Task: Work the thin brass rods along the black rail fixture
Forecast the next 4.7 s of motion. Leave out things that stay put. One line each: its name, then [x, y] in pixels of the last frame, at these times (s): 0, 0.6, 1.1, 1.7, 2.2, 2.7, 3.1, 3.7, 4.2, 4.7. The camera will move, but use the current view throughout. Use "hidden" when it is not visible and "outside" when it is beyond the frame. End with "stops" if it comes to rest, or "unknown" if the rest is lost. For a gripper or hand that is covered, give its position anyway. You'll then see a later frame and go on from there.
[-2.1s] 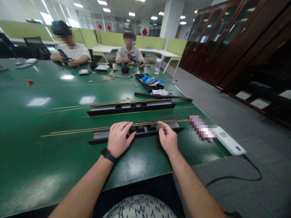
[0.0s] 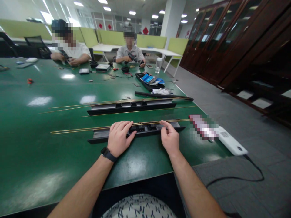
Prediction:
thin brass rod: [139, 124] [140, 124] [141, 123] [142, 124] [143, 124] [143, 124] [145, 123] [146, 123] stops

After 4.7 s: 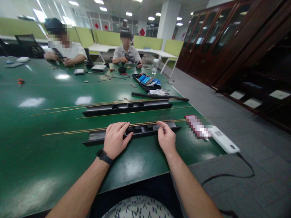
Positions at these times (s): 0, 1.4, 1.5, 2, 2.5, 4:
thin brass rod: [145, 124] [147, 124] [147, 124] [149, 123] [151, 123] [153, 123]

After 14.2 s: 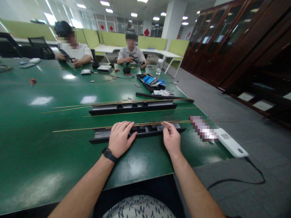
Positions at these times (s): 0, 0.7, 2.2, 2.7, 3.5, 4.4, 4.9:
thin brass rod: [165, 122] [163, 123] [159, 123] [155, 123] [151, 124] [146, 124] [144, 124]

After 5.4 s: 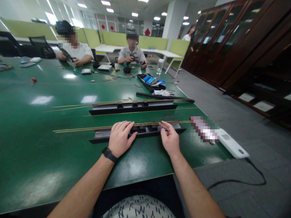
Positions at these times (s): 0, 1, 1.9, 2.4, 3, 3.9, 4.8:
thin brass rod: [141, 124] [136, 125] [133, 125] [132, 125] [128, 126] [125, 127] [121, 127]

